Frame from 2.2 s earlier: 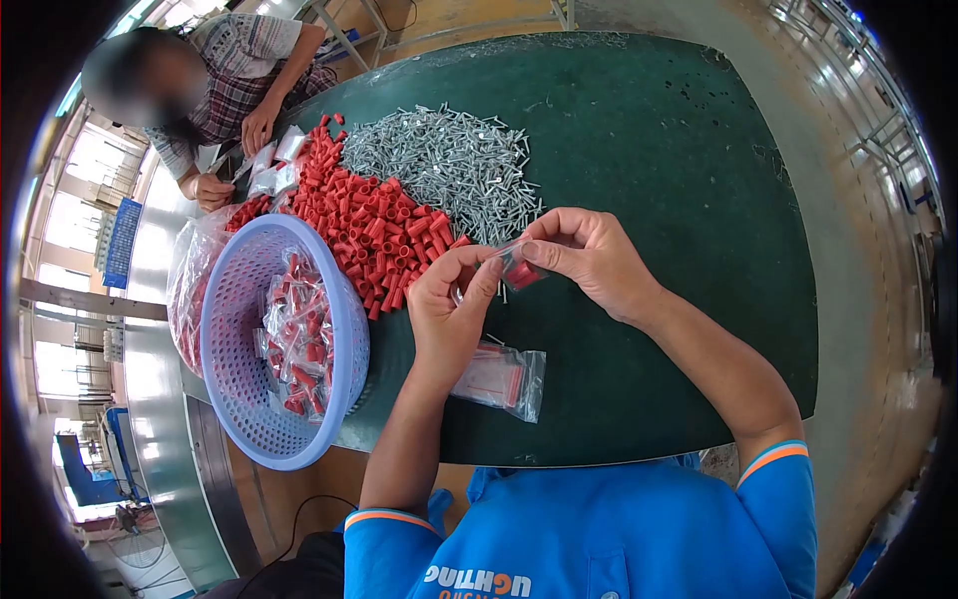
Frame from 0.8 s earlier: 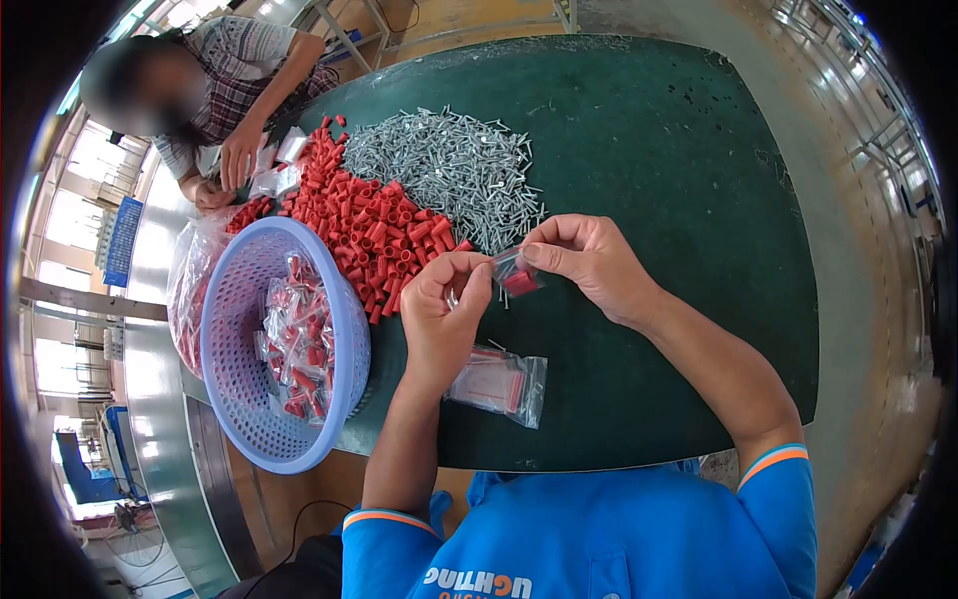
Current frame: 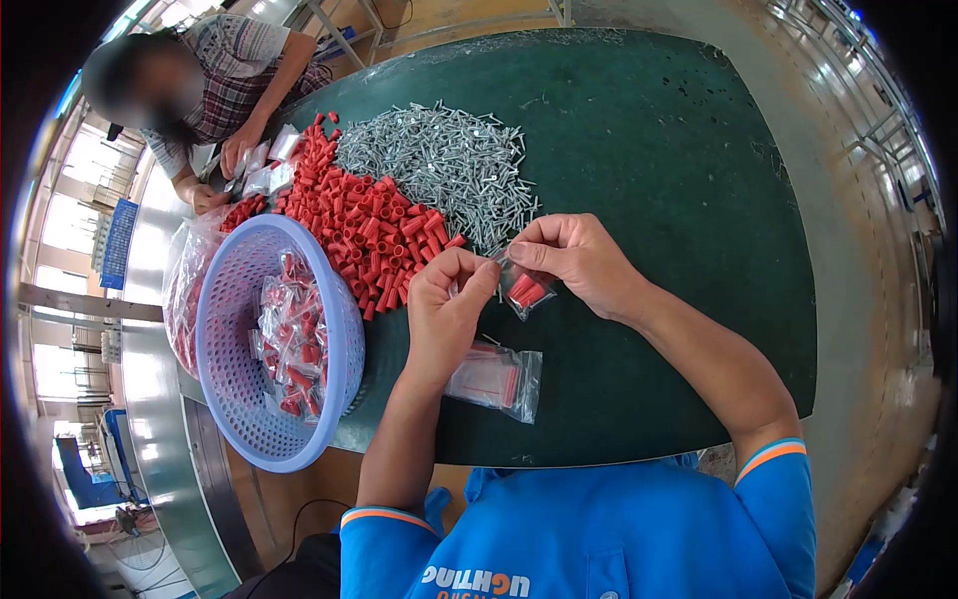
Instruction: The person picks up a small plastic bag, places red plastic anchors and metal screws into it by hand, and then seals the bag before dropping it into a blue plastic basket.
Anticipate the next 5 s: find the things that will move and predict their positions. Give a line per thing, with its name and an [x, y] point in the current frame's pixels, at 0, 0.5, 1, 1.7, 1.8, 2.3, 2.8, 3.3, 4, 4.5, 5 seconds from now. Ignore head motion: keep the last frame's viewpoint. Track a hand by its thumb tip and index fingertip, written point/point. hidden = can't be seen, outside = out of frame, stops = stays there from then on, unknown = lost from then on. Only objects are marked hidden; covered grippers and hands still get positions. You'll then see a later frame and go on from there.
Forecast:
small clear zip bag with red anchors: [524, 286] [526, 291] [551, 240] hidden hidden hidden hidden hidden hidden hidden hidden
small clear zip bag: hidden hidden hidden [486, 309] [492, 311] [514, 285] [501, 283] [506, 262] [505, 260] [507, 273] [519, 273]
left hand: [492, 264]/[496, 273] [503, 266]/[505, 272] [479, 254]/[492, 260] [417, 259]/[437, 200] [423, 262]/[442, 199] [498, 263]/[494, 264] [511, 283]/[487, 288] [503, 271]/[502, 266] [486, 269]/[482, 263] [514, 285]/[506, 266] [481, 268]/[479, 276]
right hand: [511, 247]/[510, 259] [511, 254]/[513, 267] [547, 199]/[538, 217] [480, 272]/[478, 275] [484, 276]/[483, 278] [510, 261]/[514, 255] [504, 275]/[508, 276] [513, 259]/[521, 251] [522, 280]/[527, 273] [527, 266]/[522, 268] [522, 242]/[518, 242]

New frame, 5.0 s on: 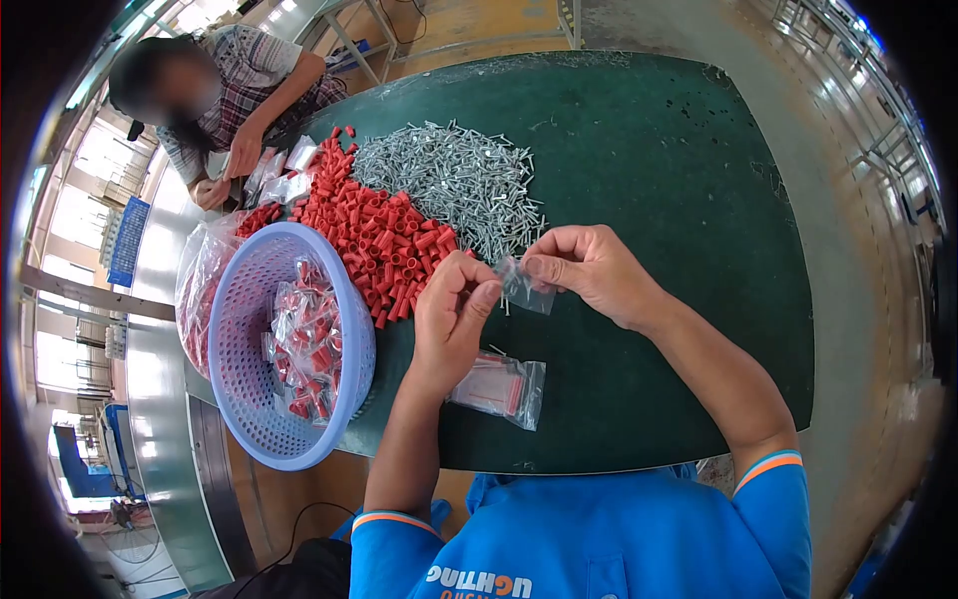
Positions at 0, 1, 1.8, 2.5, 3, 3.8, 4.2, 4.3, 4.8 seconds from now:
small clear zip bag: [525, 286] [428, 245] [434, 244] [457, 250] [529, 297] [518, 279] [558, 336] stops
few metal screws: hidden [501, 303] [502, 312] [505, 293] [507, 277] hidden hidden hidden hidden
few red plastic anchors: hidden hidden hidden hidden hidden [465, 258] [450, 257] [444, 256] [441, 254]
left hand: [490, 281]/[488, 288] [411, 254]/[413, 267] [415, 255]/[412, 265] [443, 263]/[432, 262] [516, 309]/[513, 301] [496, 296]/[488, 287] [539, 354]/[532, 343] [543, 359]/[534, 348] [546, 360]/[537, 351]
right hand: [529, 257]/[525, 258] [541, 281]/[533, 277] [517, 312]/[519, 302] [519, 345]/[522, 339] [517, 286]/[519, 275] [555, 253]/[549, 241] [496, 263]/[472, 254] [479, 266]/[456, 258] [474, 263]/[456, 256]

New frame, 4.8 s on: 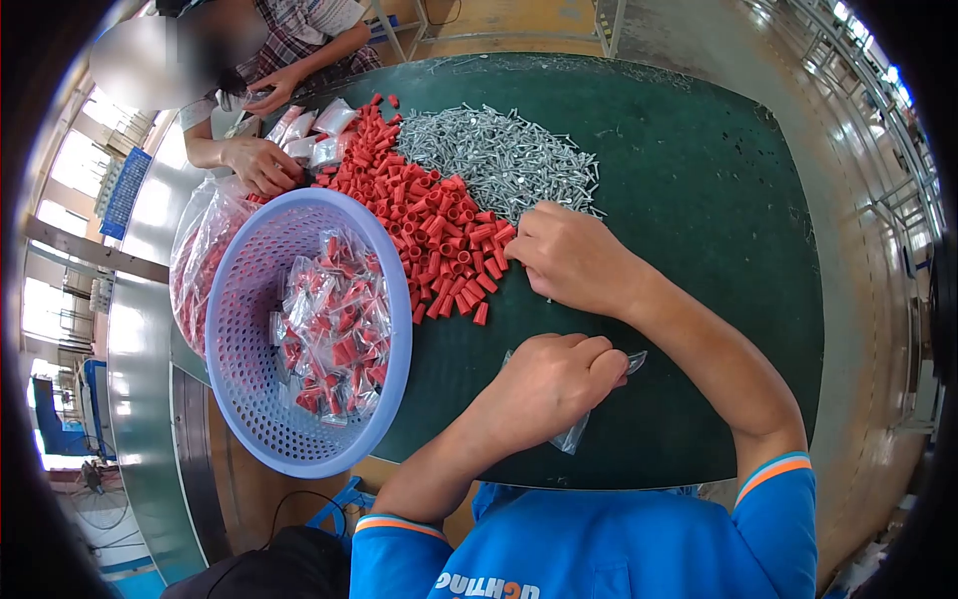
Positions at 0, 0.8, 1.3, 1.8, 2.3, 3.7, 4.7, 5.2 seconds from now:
small clear zip bag: [633, 362] [635, 367] [644, 388] [614, 322] [605, 327] [609, 308] [599, 321] [608, 326]
few red plastic anchors: [507, 253] [473, 292] [488, 355] [617, 314] hidden [616, 314] [605, 325] [614, 333]
left hand: [613, 381]/[609, 372] [618, 385]/[609, 378] [628, 403]/[622, 392] [598, 341]/[596, 331] [589, 330]/[583, 325] [580, 309]/[583, 302] [572, 309]/[573, 309] [583, 321]/[578, 317]
right hand: [536, 267]/[519, 257] [503, 311]/[486, 303] [502, 352]/[486, 352] [625, 309]/[619, 299] [632, 318]/[622, 301] [626, 297]/[613, 273] [603, 316]/[589, 305] [614, 312]/[606, 307]

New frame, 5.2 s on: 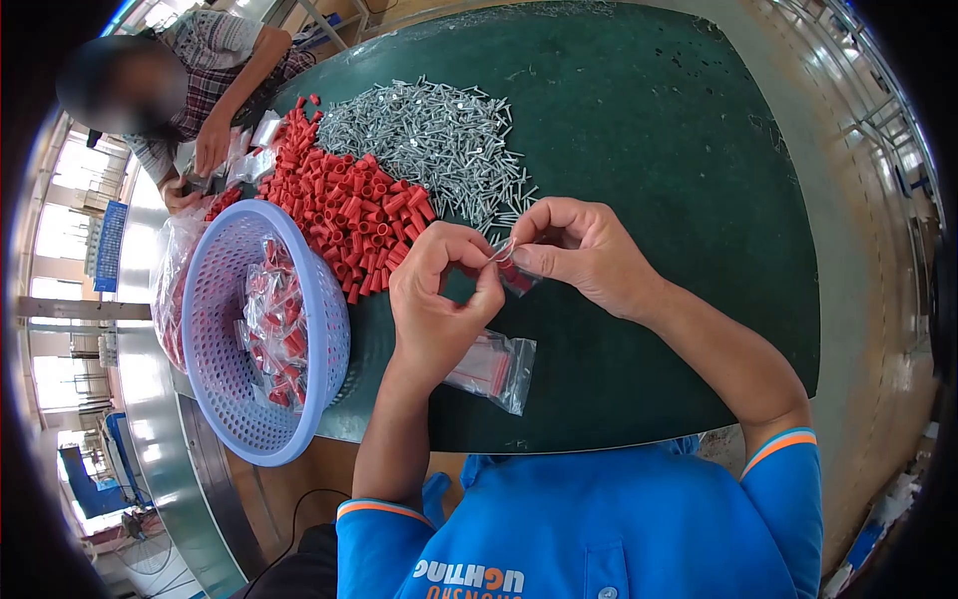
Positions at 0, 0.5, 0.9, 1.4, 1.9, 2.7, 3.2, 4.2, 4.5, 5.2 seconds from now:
small clear zip bag: [516, 271] [524, 255] [515, 266] [526, 273] [534, 285] [525, 262] [530, 261] [534, 282] [537, 259] [525, 254]
few red plastic anchors: [515, 277] [524, 262] [527, 268] [530, 276] [539, 290] [538, 277] [537, 268] [533, 287] [537, 265] [525, 260]
left hand: [491, 270]/[477, 266] [489, 261]/[475, 262] [497, 267]/[500, 249] [505, 271]/[510, 255] [498, 270]/[494, 268] [509, 266]/[503, 258] [489, 252]/[481, 232] [504, 265]/[505, 258] stops
right hand: [516, 254]/[511, 250] [526, 242]/[519, 236] [520, 253]/[511, 206] [526, 258]/[509, 200] [530, 272]/[513, 225] [530, 255]/[521, 215] [530, 245]/[523, 210] [526, 257]/[525, 248] [528, 241]/[529, 241] [533, 238]/[532, 238]

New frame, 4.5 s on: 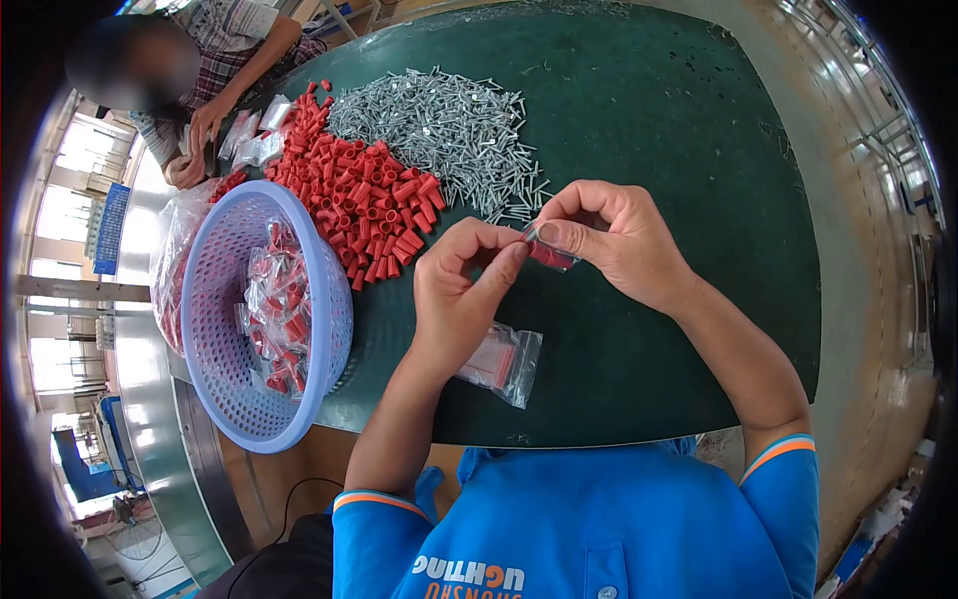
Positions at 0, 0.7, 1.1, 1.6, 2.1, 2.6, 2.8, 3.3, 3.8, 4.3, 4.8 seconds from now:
small clear zip bag: [549, 250] [537, 245] [537, 256] [539, 250] [538, 269] [551, 267] [547, 264] [536, 245] [545, 262] [549, 241] hidden
few red plastic anchors: [549, 256] [537, 251] [537, 254] [537, 259] [541, 268] [545, 277] [544, 273] [532, 252] [546, 267] [549, 249] hidden
left hand: [517, 249]/[517, 248] [520, 250]/[517, 249] [523, 256]/[520, 253] [511, 256]/[505, 255] [516, 259]/[517, 256] [524, 253]/[521, 259] [521, 250]/[517, 256] [511, 253]/[517, 240] [529, 246]/[526, 237] [522, 251]/[519, 254] [512, 250]/[503, 207]
right hand: [542, 231]/[542, 232] [547, 229]/[545, 229] [544, 246]/[547, 245] [544, 239]/[550, 239] [532, 254]/[537, 248] [536, 235]/[542, 238] [538, 234]/[545, 234] [541, 225]/[545, 224] [535, 239]/[542, 235] [550, 218]/[554, 217] [295, 232]/[277, 218]

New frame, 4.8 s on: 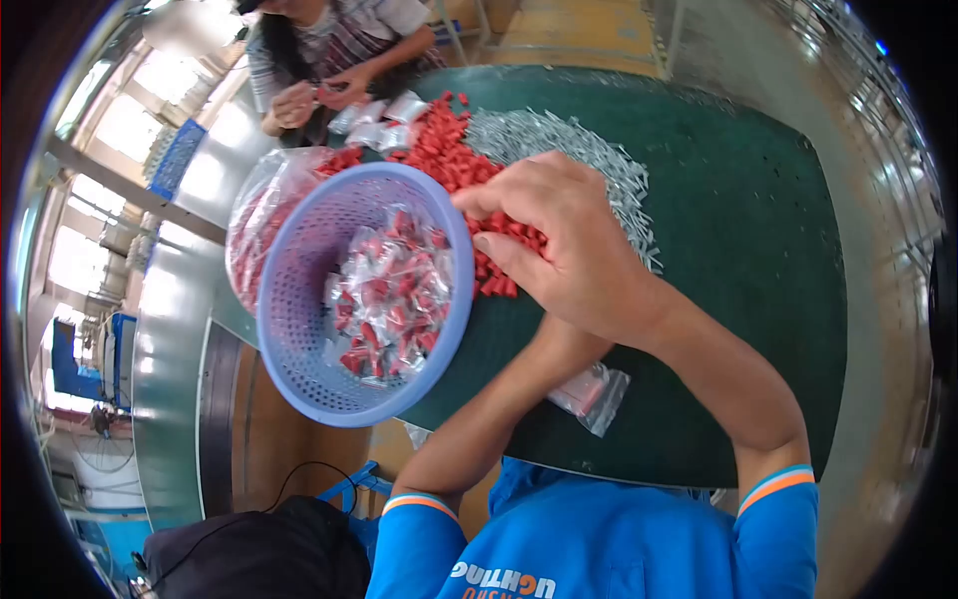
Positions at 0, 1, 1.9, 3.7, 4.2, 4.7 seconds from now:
clear pack of empty zip bags: [587, 394] [632, 366] [653, 367] hidden [631, 356] [635, 351]
left hand: [634, 299]/[634, 263] [643, 362]/[637, 342] [660, 366]/[671, 325] [688, 333]/[701, 286] [659, 341]/[663, 290] [647, 346]/[639, 264]
right hand: [501, 230]/[486, 211] [688, 393]/[683, 379] [687, 385]/[691, 356] [673, 342]/[685, 341] [686, 372]/[696, 362] [669, 361]/[665, 336]

